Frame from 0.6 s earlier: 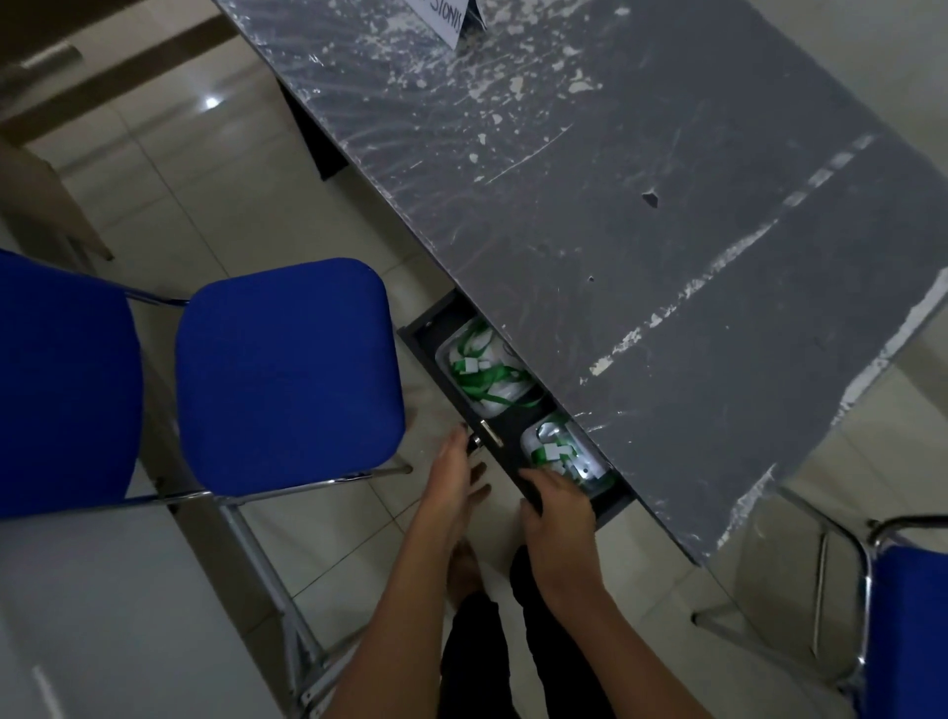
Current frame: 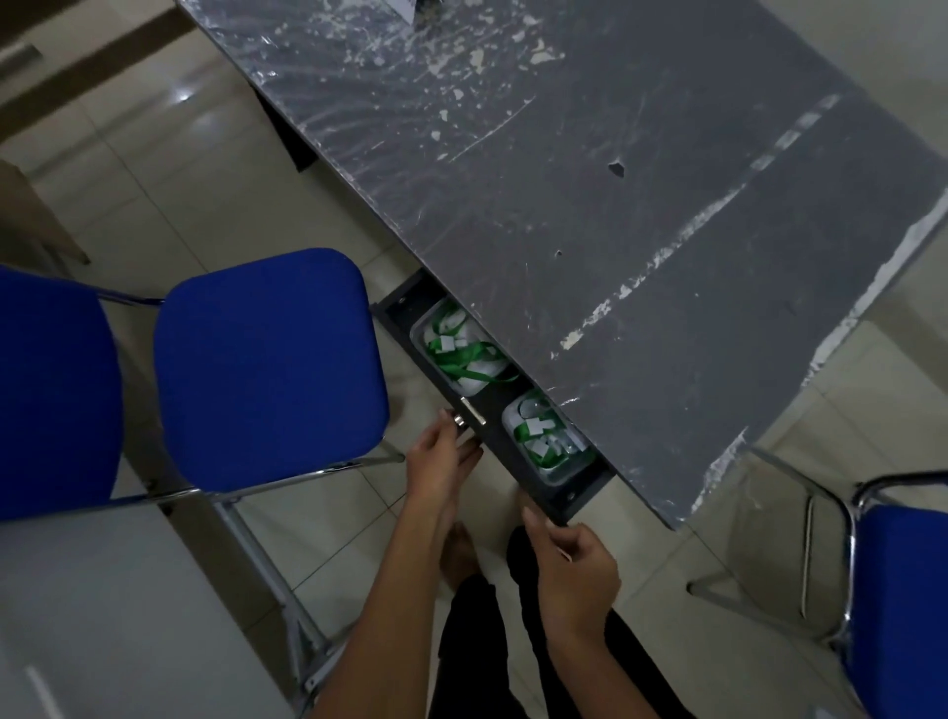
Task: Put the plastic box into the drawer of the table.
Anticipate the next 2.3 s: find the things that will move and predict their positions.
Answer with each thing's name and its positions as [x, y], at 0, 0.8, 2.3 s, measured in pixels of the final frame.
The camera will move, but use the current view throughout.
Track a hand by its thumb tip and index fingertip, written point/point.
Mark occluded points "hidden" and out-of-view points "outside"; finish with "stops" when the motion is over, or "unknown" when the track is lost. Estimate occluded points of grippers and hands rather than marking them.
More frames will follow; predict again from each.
dark table drawer: [483, 403] [502, 387] hidden
left hand: [450, 412]/[468, 412] [465, 380]/[502, 379] [468, 323]/[539, 322]
right hand: [531, 513]/[541, 545] [621, 522]/[567, 494] [618, 457]/[574, 431]

